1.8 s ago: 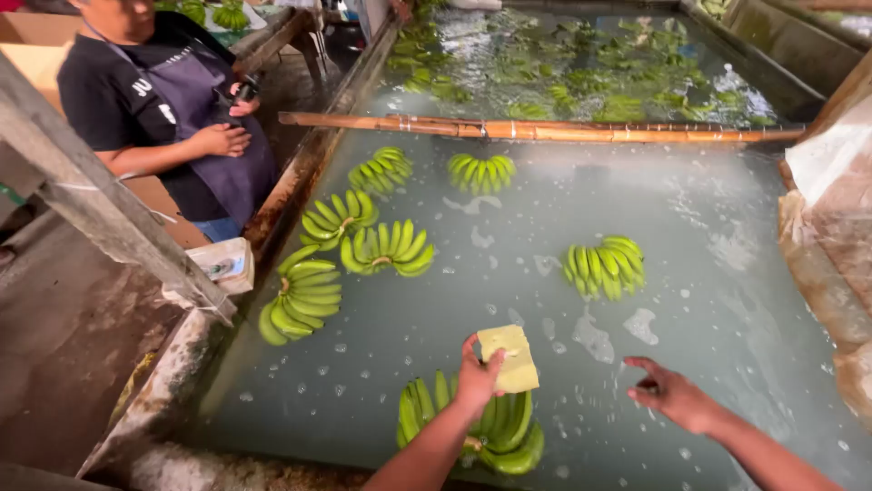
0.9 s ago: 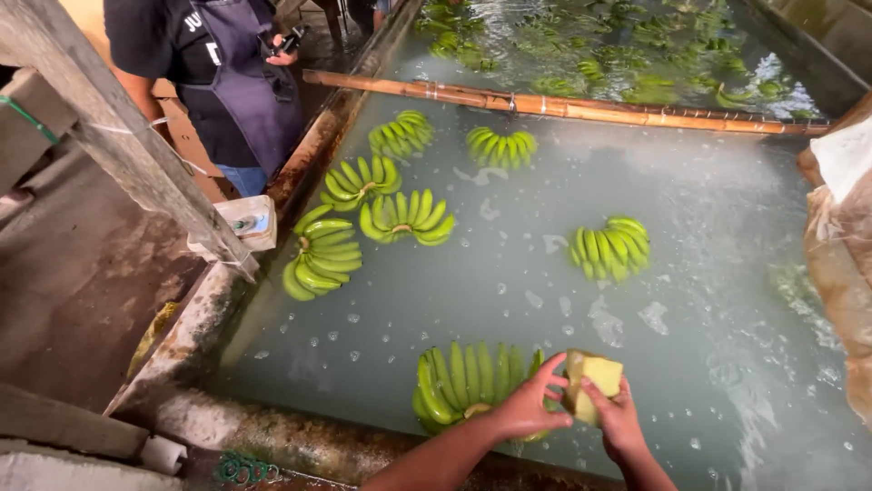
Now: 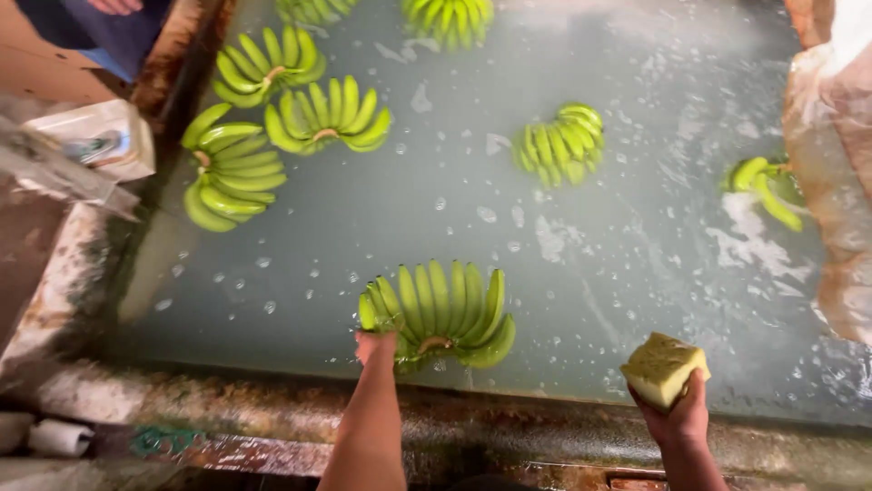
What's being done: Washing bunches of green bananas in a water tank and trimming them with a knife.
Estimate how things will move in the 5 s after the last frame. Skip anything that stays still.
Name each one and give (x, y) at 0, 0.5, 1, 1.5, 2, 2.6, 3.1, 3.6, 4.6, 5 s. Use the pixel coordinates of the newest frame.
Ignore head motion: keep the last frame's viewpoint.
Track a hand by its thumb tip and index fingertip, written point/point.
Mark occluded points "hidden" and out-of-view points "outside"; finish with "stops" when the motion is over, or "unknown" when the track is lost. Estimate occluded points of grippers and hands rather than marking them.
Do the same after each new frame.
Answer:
yellow sponge: (664, 370) (628, 374) (544, 286) (476, 317) (469, 321) (470, 277) (476, 283) (490, 263) (432, 266) (453, 282)
large green banana bunch: (439, 318) (465, 293) (463, 306) (467, 288) (466, 298) (476, 308) (469, 305) (485, 315) (483, 302) (481, 301)
left hand: (401, 321)/(359, 333) (459, 302)/(464, 320) (456, 318)/(456, 324) (457, 303)/(460, 300) (459, 315)/(463, 314) (464, 312)/(466, 318) (457, 313)/(461, 323) (478, 326)/(476, 326) (478, 323)/(473, 322) (479, 323)/(471, 315)
right hand: (700, 374)/(676, 361) (647, 372)/(640, 355) (547, 288)/(558, 254) (477, 316)/(467, 296) (461, 319)/(470, 301) (480, 295)/(470, 264) (497, 284)/(487, 264) (496, 276)/(487, 250) (445, 282)/(431, 264) (466, 290)/(450, 272)

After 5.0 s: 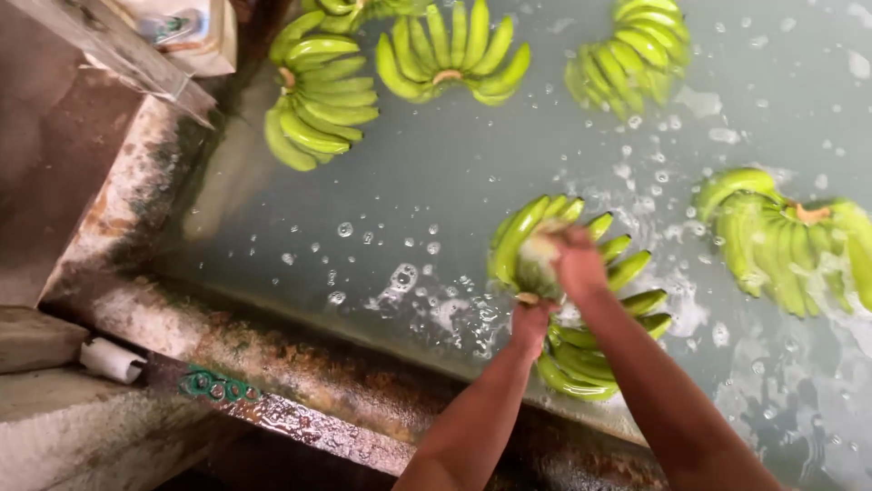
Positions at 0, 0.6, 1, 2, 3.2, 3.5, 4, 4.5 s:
yellow sponge: (541, 251) (605, 209) (604, 306) (538, 306) (523, 281) (516, 273) (523, 255) (521, 271)
large green banana bunch: (578, 293) (557, 269) (553, 270) (555, 260) (553, 242) (547, 238) (532, 224) (538, 232)
left hand: (558, 303)/(549, 289) (534, 276)/(518, 271) (509, 264)/(518, 261) (511, 257)/(535, 257) (506, 260)/(532, 257) (502, 260)/(521, 254) (511, 253)/(512, 264) (506, 257)/(524, 252)
right hand: (555, 264)/(541, 239) (609, 232)/(610, 199) (615, 318)/(596, 304) (549, 327)/(542, 298) (529, 299)/(522, 289) (534, 291)/(520, 271) (533, 271)/(533, 246) (540, 271)/(533, 257)

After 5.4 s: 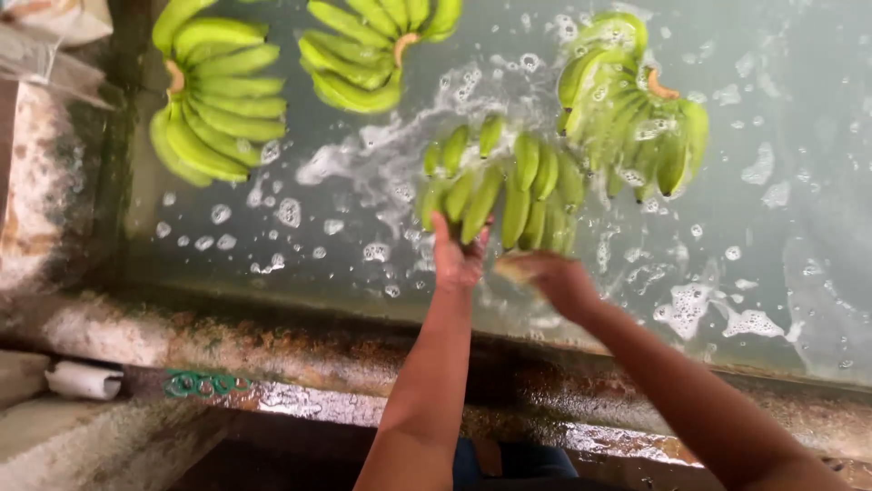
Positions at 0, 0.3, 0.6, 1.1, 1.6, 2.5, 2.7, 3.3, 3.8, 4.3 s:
yellow sponge: (518, 269) (519, 185) (505, 175) (535, 263) (537, 208) (505, 227) (506, 224) (610, 187) (523, 185) (464, 228)
large green banana bunch: (504, 184) (496, 176) (482, 191) (493, 175) (493, 169) (500, 172) (503, 171) (498, 179) (484, 178) (486, 179)
left hand: (445, 208)/(474, 199) (445, 208)/(473, 196) (463, 214)/(468, 201) (493, 224)/(497, 198) (514, 227)/(513, 199) (512, 235)/(513, 219) (521, 236)/(516, 217) (482, 212)/(461, 204) (474, 210)/(493, 200) (460, 206)/(477, 194)
right hand: (524, 268)/(508, 255) (512, 201)/(529, 174) (514, 191)/(504, 164) (549, 269)/(530, 264) (544, 232)/(511, 202) (522, 225)/(502, 213) (519, 228)/(503, 216) (608, 174)/(625, 164) (530, 199)/(519, 178) (483, 238)/(467, 228)

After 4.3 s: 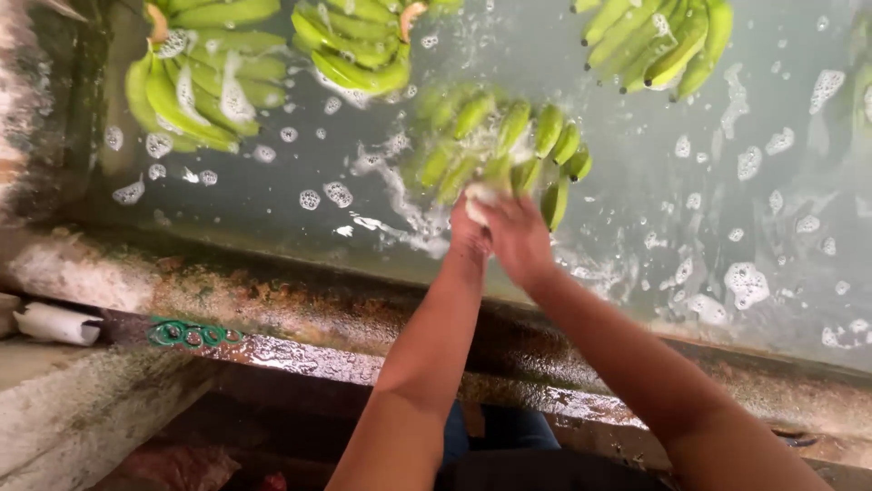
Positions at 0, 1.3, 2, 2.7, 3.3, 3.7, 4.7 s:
yellow sponge: (480, 203) (533, 168) (664, 282) (503, 165) (645, 214) (466, 210) (590, 234)
large green banana bunch: (501, 153) (485, 147) (471, 162) (510, 218) (487, 190) (481, 183) (473, 156)
left hand: (473, 180)/(490, 168) (474, 172)/(493, 182) (514, 188)/(502, 185) (482, 170)/(476, 190) (434, 179)/(456, 163) (437, 177)/(460, 163) (462, 142)/(441, 149)
right hand: (498, 215)/(482, 203) (522, 187)/(535, 157) (691, 270)/(678, 252) (510, 158)/(502, 147) (674, 188)/(657, 181) (509, 204)/(513, 174) (590, 225)/(592, 216)

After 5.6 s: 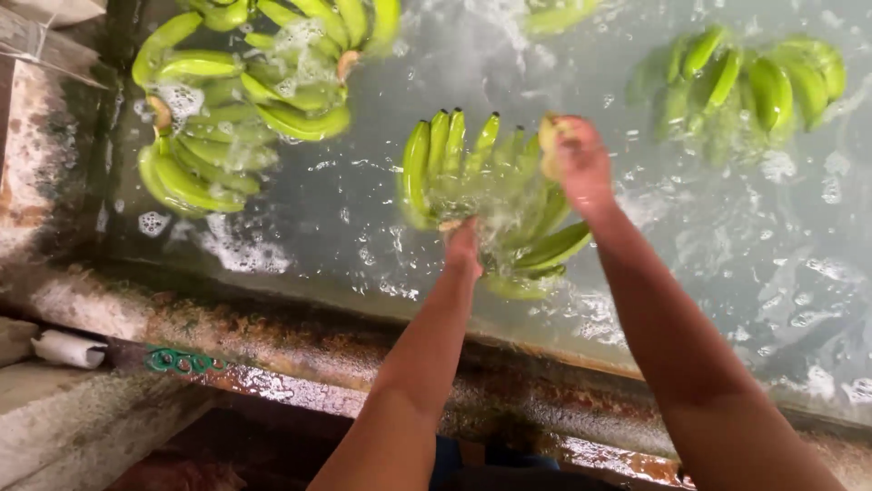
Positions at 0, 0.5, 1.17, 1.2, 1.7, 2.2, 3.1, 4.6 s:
yellow sponge: (553, 146) (515, 180) (475, 192) (476, 195) (503, 229) (488, 235) outside outside
large green banana bunch: (493, 202) (523, 209) (542, 210) (541, 209) (536, 214) (507, 249) stops
left hand: (481, 208)/(472, 216) (502, 237)/(501, 224) (516, 240)/(516, 229) (514, 240)/(512, 224) (512, 227)/(509, 225) (493, 207)/(489, 185) (195, 53)/(172, 39) (170, 307)/(174, 309)
right hand: (567, 143)/(568, 132) (509, 202)/(509, 167) (491, 195)/(468, 179) (496, 200)/(472, 186) (519, 234)/(501, 216) (515, 243)/(522, 197) (664, 281)/(660, 268) (653, 315)/(644, 303)

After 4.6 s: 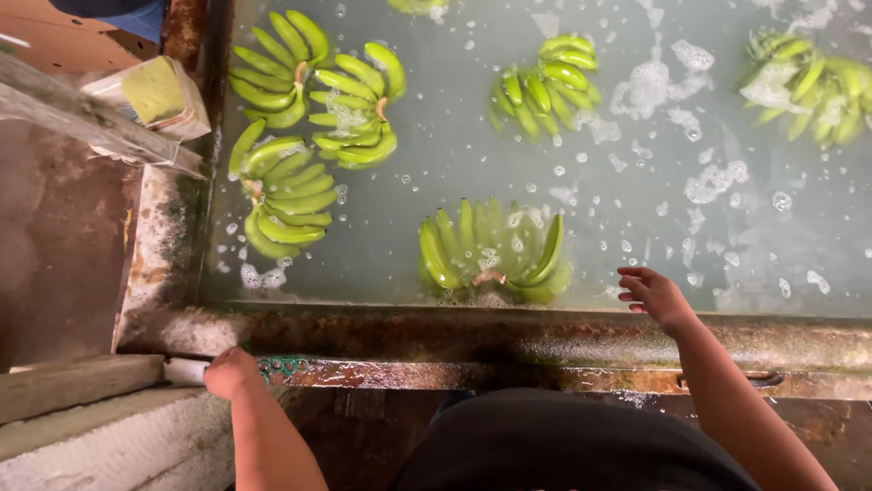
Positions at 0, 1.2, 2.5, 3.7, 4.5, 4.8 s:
large green banana bunch: (493, 252) (482, 246) (468, 196) (377, 97) stops
small green banana bunch: (545, 89) (545, 89) (545, 89) (545, 89) outside (512, 53)
left hand: (233, 348)/(236, 351) (449, 243)/(399, 252) (462, 232)/(456, 237) (455, 23)/(423, 20) (502, 67)/(465, 49) (510, 101)/(489, 90)
right hand: (625, 278)/(619, 273) (580, 245)/(583, 229) (518, 195)/(498, 175) (666, 324)/(668, 319) (660, 299)/(659, 294) (671, 286)/(670, 282)

